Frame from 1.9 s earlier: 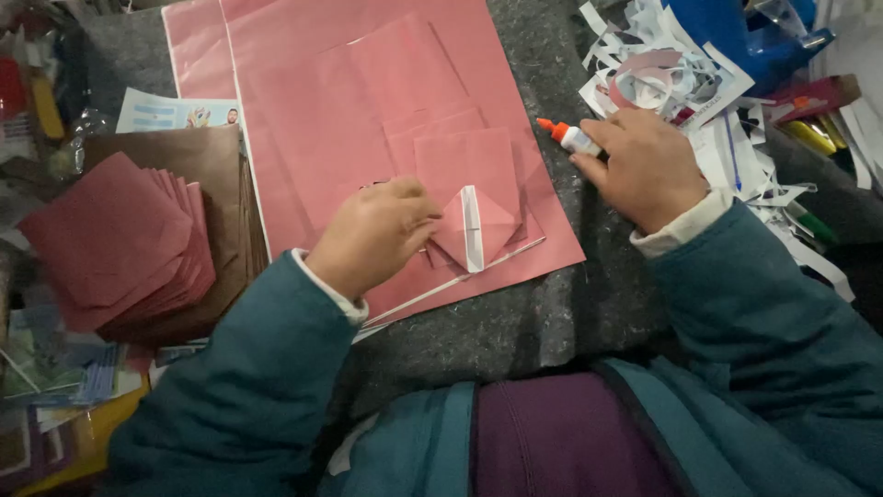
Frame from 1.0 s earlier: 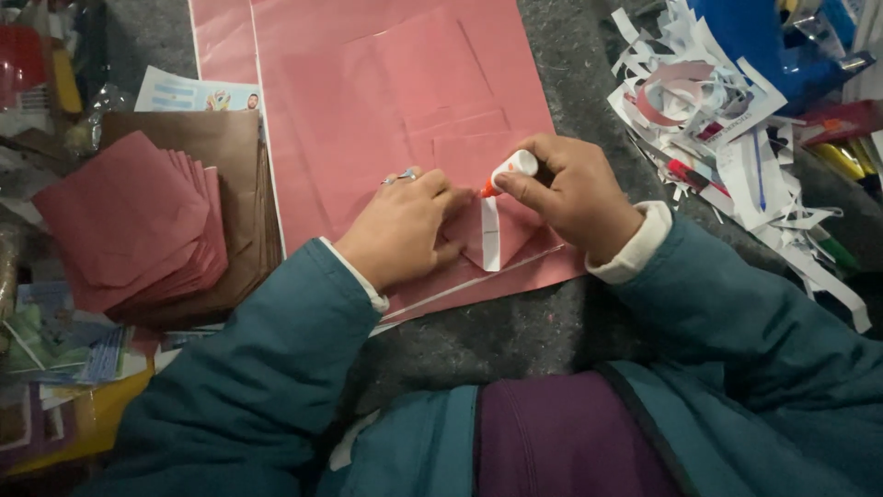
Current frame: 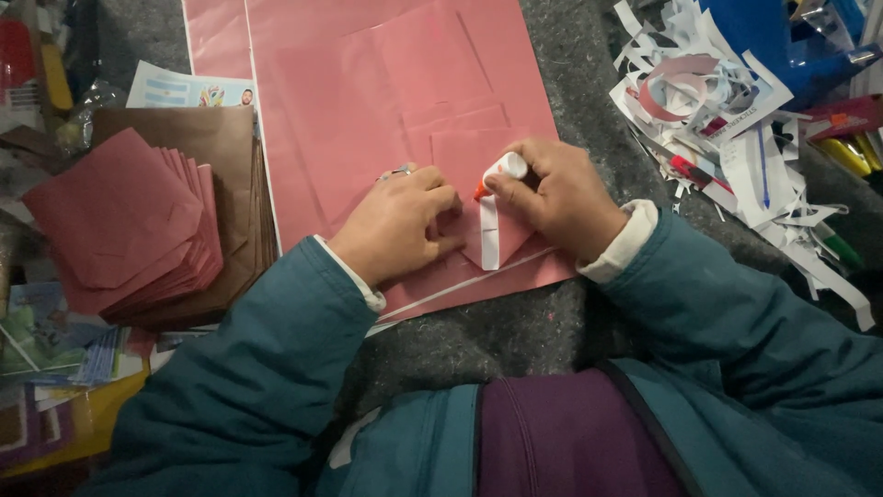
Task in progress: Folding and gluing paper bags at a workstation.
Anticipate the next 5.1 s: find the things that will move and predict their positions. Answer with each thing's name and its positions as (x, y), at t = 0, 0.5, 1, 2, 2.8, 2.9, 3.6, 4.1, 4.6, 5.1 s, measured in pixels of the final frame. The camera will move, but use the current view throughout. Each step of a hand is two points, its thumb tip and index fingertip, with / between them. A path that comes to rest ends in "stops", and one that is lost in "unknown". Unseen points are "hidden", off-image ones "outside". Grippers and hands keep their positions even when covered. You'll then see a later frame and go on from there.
white glue bottle with orange cap: (502, 173) (504, 173) (498, 203) (494, 223) (538, 215) (531, 222) (528, 195) (524, 171) (528, 176) (531, 223)
right hand: (491, 184)/(499, 178) (491, 183)/(499, 175) (487, 214)/(493, 205) (484, 236)/(491, 227) (534, 225)/(533, 217) (523, 232)/(524, 223) (519, 205)/(524, 200) (514, 177)/(524, 167) (517, 185)/(526, 174) (523, 230)/(523, 226)

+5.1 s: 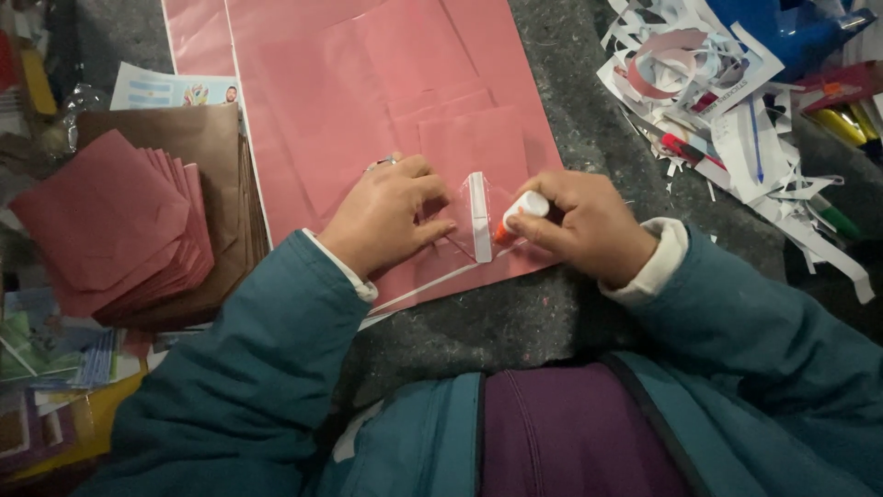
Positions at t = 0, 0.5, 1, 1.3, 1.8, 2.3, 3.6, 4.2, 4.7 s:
white glue bottle with orange cap: (523, 214) (526, 212) (518, 227) (524, 218) (507, 235) (564, 174) (615, 153) stops
right hand: (515, 221)/(515, 217) (518, 222)/(520, 216) (510, 236)/(510, 227) (515, 228)/(515, 219) (499, 243)/(501, 232) (564, 178)/(561, 178) (513, 215)/(513, 203) (510, 219)/(496, 207) (514, 222)/(498, 213)

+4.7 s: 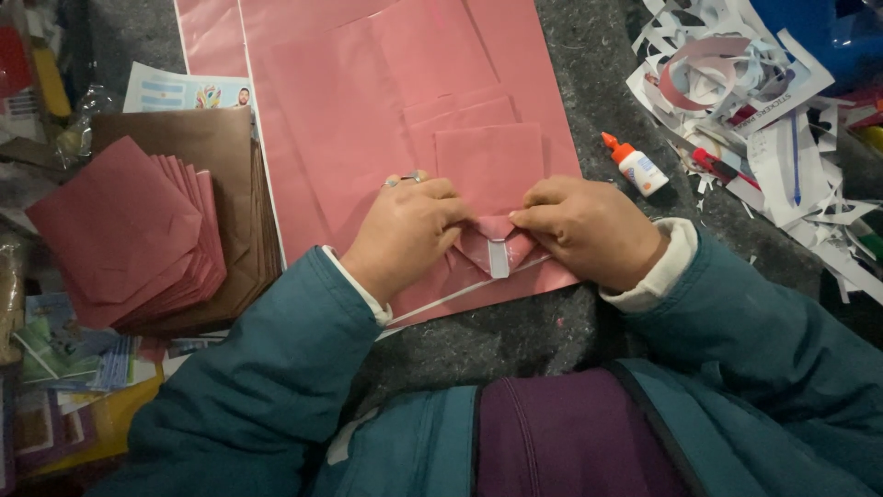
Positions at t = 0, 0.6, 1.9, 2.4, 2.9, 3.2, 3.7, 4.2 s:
small pink paper bag: (490, 191) (489, 189) (490, 186) (484, 172) stops
left hand: (458, 229)/(465, 221) (463, 232)/(468, 226) (456, 252)/(461, 224) (460, 251)/(453, 244) (472, 240)/(473, 235) (476, 239)/(473, 234) (486, 244)/(477, 219) (484, 245)/(470, 212)
right hand: (532, 231)/(516, 222) (542, 232)/(531, 223) (536, 259)/(533, 242) (544, 245)/(529, 231) (534, 237)/(532, 226) (527, 231)/(534, 224) stops

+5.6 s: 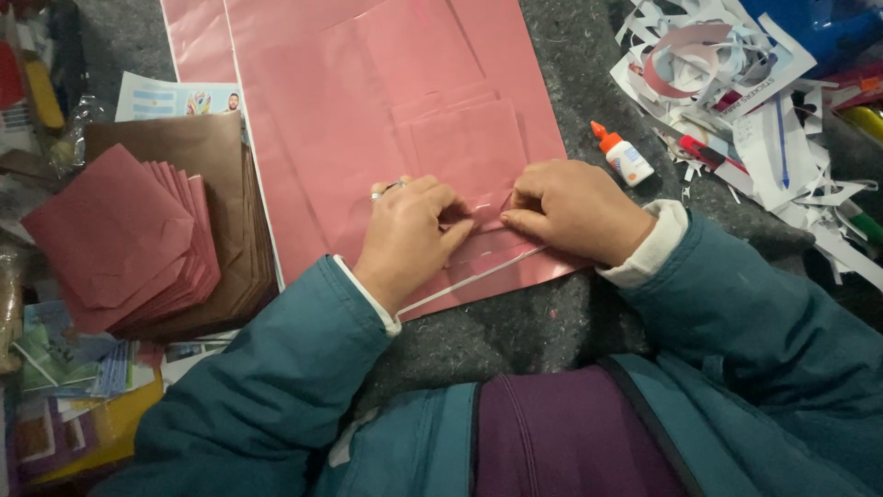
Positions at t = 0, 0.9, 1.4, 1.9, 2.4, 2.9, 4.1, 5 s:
small pink paper bag: (468, 164) (467, 165) (467, 167) (468, 171) (471, 172) (479, 162) (465, 177) (309, 177)
left hand: (470, 224)/(459, 215) (475, 226)/(457, 215) (460, 221)/(454, 216) (454, 256)/(450, 243) (450, 263)/(445, 253) (533, 169)/(501, 96) (477, 235)/(478, 187) (345, 231)/(343, 210)
right hand: (506, 220)/(520, 212) (536, 253)/(528, 231) (499, 239)/(481, 219) (497, 240)/(478, 219) (497, 242)/(479, 221) (594, 126)/(559, 111) (583, 120)/(543, 129) (507, 258)/(483, 204)

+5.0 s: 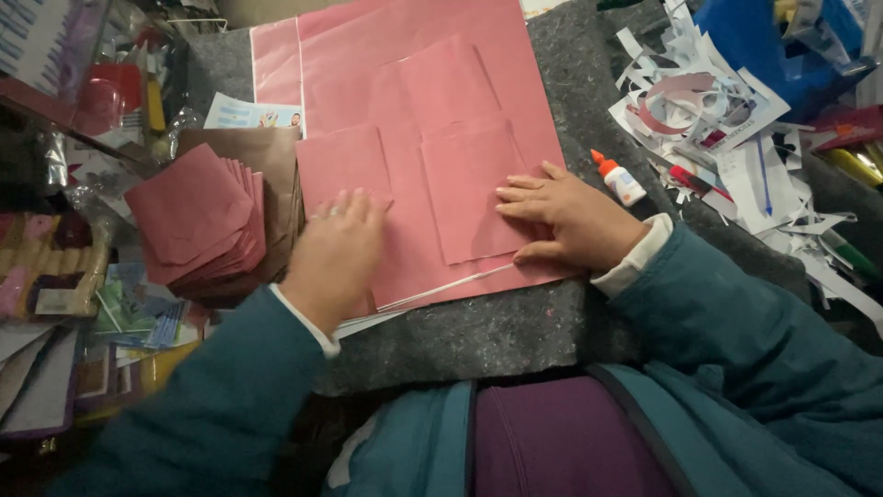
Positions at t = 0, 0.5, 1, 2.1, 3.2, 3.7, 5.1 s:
small pink paper bag: (475, 196) (476, 190) (477, 177) (473, 167) (470, 164) (476, 166) (484, 181)
left hand: (372, 227)/(371, 208) (473, 270)/(460, 245) (454, 220)/(446, 217) (491, 252)/(494, 203) (501, 272)/(494, 201) (503, 296)/(496, 205) (470, 237)/(470, 192)
right hand: (520, 262)/(501, 210) (524, 237)/(516, 225) (529, 225)/(527, 213) (511, 194)/(540, 196) (512, 212)/(514, 202) (542, 210)/(555, 206) (524, 221)/(513, 194)

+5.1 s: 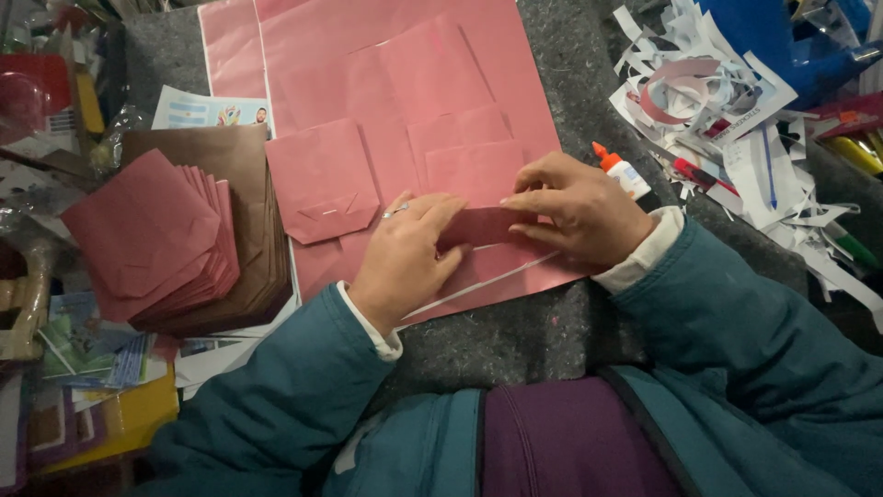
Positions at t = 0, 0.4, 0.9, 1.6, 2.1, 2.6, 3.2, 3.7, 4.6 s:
left hand: (463, 248)/(461, 202) (462, 249)/(461, 204) (457, 243)/(455, 197) (424, 281)/(409, 202) (438, 306)/(426, 227) (456, 323)/(427, 230) (474, 331)/(436, 234) (483, 330)/(447, 237) (493, 320)/(449, 237)
right hand: (518, 230)/(506, 203) (513, 235)/(504, 215) (510, 259)/(492, 242) (489, 281)/(468, 250) (486, 282)/(475, 255) (482, 289)/(460, 244) (493, 284)/(471, 233) (501, 270)/(481, 232) (500, 265)/(482, 235)

